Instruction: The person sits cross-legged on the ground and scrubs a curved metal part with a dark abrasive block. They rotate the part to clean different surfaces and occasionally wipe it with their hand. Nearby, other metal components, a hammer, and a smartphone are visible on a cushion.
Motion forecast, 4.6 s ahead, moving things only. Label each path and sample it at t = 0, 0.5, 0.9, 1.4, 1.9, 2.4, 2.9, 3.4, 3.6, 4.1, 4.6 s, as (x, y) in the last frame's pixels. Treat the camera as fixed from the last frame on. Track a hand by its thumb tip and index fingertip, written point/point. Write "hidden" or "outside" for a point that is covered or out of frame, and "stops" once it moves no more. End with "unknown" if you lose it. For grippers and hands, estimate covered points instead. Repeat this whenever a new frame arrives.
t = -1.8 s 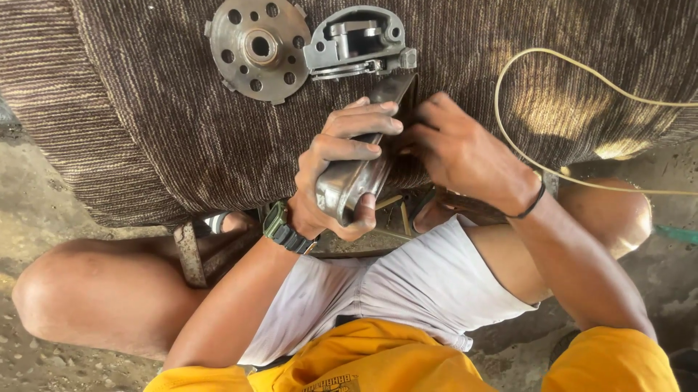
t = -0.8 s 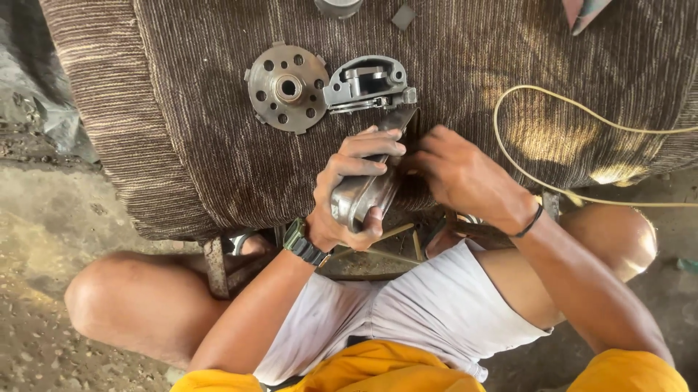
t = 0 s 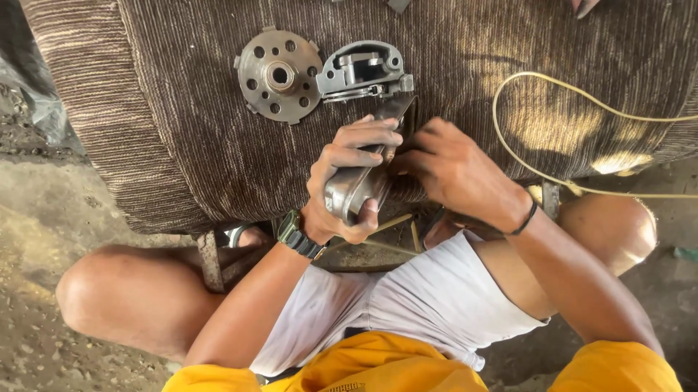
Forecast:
dark abrasive pad: (395, 161) (401, 158) (398, 168) (398, 168) (403, 157) (409, 151) (409, 151) (404, 160) (406, 157) (398, 175) (398, 176)
right hand: (426, 159)/(400, 170) (440, 152)/(413, 160) (423, 162)/(402, 174) (436, 161)/(401, 173) (445, 154)/(416, 163) (441, 148)/(417, 158) (448, 149)/(414, 158) (441, 158)/(411, 167) (440, 149)/(415, 161) (435, 176)/(398, 182) (437, 175)/(402, 181)

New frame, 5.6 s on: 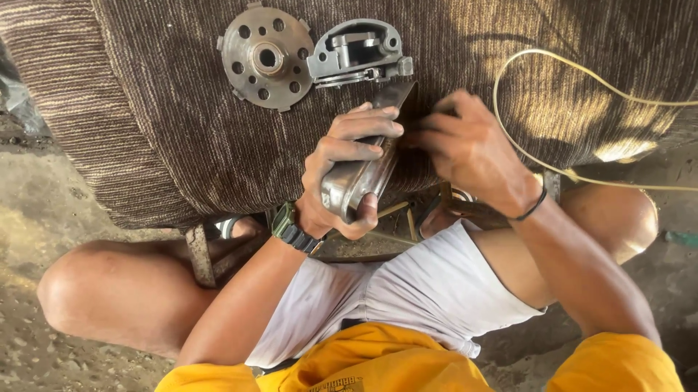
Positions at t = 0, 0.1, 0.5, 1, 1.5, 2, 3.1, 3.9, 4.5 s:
curved shiny metal cover: (361, 164) (361, 163) (360, 165) (363, 166) (363, 166) (363, 165) (379, 170) (376, 161) (385, 169)
dark abrasive pad: (406, 138) (399, 150) (403, 142) (400, 153) (396, 161) (395, 161) (453, 116) (444, 117) (439, 110)
left hand: (385, 198)/(378, 156) (382, 195)/(378, 154) (383, 196)/(379, 157) (384, 201)/(378, 158) (385, 201)/(380, 158) (385, 200)/(381, 159) (407, 206)/(396, 165) (405, 193)/(381, 146) (427, 213)/(398, 142)
right hand: (448, 136)/(413, 142) (442, 148)/(401, 151) (442, 140)/(411, 146) (441, 156)/(405, 154) (437, 164)/(400, 164) (438, 162)/(393, 163) (438, 121)/(434, 101) (428, 120)/(425, 107) (418, 98)/(427, 98)

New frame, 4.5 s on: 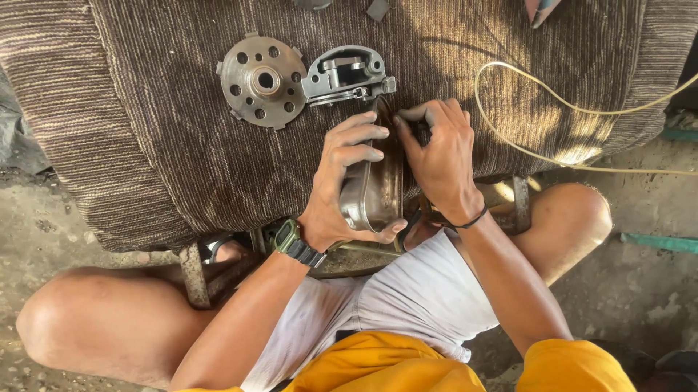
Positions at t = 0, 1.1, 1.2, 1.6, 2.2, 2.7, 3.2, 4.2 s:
curved shiny metal cover: (373, 181) (360, 173) (359, 169) (367, 169) (362, 168) (364, 169) (378, 170) (379, 166)
dark abrasive pad: (416, 128) (412, 150) (412, 148) (412, 148) (401, 136) (408, 151) (415, 140) (418, 142)
left hand: (413, 219)/(384, 156) (397, 214)/(378, 140) (390, 213)/(373, 135) (417, 227)/(355, 129) (402, 212)/(350, 128) (407, 214)/(358, 129) (420, 213)/(381, 129) (418, 205)/(384, 127)
right hand: (397, 119)/(404, 118) (391, 147)/(403, 144) (390, 140)/(401, 140) (394, 145)/(401, 138) (387, 136)/(401, 134) (390, 153)/(406, 148) (394, 133)/(407, 134) (394, 139)/(415, 133)

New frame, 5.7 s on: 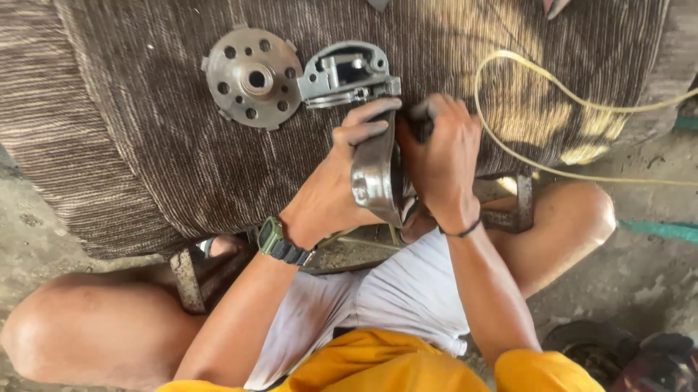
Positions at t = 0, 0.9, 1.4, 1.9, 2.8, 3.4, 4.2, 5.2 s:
curved shiny metal cover: (376, 169) (379, 170) (378, 171) (375, 169) (382, 170) (392, 189) (395, 193) (395, 152)
dark abrasive pad: (418, 126) (418, 134) (417, 141) (416, 127) (416, 135) (441, 170) (432, 183) (430, 140)
left hand: (417, 220)/(382, 129) (416, 215)/(385, 130) (416, 215)/(384, 130) (416, 212)/(383, 126) (409, 197)/(393, 130) (399, 187)/(404, 160) (399, 228)/(377, 157) (405, 154)/(374, 89)
right hand: (395, 117)/(411, 120) (399, 125)/(414, 123) (399, 134)/(411, 133) (393, 119)/(413, 118) (397, 126)/(412, 129) (424, 164)/(426, 158) (409, 181)/(414, 174) (410, 136)/(415, 130)

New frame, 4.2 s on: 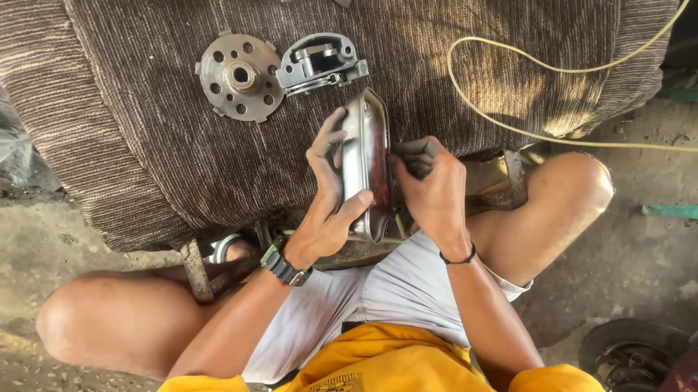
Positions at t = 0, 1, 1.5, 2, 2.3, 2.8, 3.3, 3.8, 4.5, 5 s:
curved shiny metal cover: (365, 163) (363, 127) (363, 120) (361, 116) stops
dark abrasive pad: (412, 162) (406, 121) (404, 138) (400, 127) (397, 122) (392, 121) (397, 89) (398, 105) (395, 93) (396, 130)
left hand: (370, 194)/(347, 133) (371, 127)/(340, 73) (383, 147)/(338, 93) (383, 145)/(338, 91) (382, 146)/(337, 89) (381, 144)/(336, 88) (382, 144)/(337, 87) (383, 149)/(340, 93) (384, 151)/(342, 93) (385, 145)/(336, 90)
right hand: (391, 162)/(395, 156) (386, 120)/(392, 114) (386, 137)/(395, 135) (381, 124)/(393, 123) (383, 118)/(388, 116) (382, 124)/(380, 113) (377, 82)/(388, 83) (382, 106)/(394, 96) (379, 93)/(392, 85) (379, 135)/(392, 130)

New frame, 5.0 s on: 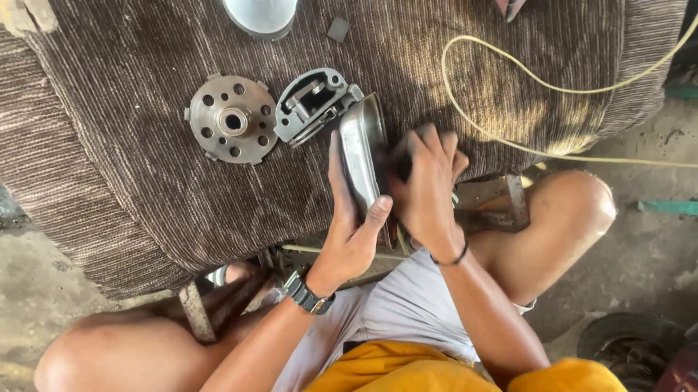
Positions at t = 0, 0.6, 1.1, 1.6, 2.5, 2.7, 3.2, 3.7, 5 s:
curved shiny metal cover: (364, 159) (365, 156) (368, 157) (371, 157) (381, 160) (383, 158) (386, 161) (386, 164) (388, 167)
dark abrasive pad: (398, 163) (399, 130) (397, 131) (407, 153) (415, 124) (413, 144) (416, 169) (418, 147) (415, 168)
left hand: (389, 194)/(334, 133) (389, 197)/(340, 137) (392, 194)/(340, 134) (393, 194)/(339, 133) (393, 196)/(360, 109) (392, 158)/(363, 102) (384, 150)/(367, 102) (388, 151)/(373, 106) (381, 147)/(372, 100)
right hand: (380, 168)/(394, 164) (387, 129)/(393, 126) (385, 138)/(395, 117) (383, 147)/(403, 152) (395, 127)/(419, 80) (392, 153)/(416, 122) (392, 166)/(416, 162) (401, 145)/(413, 140) (397, 171)/(414, 155)

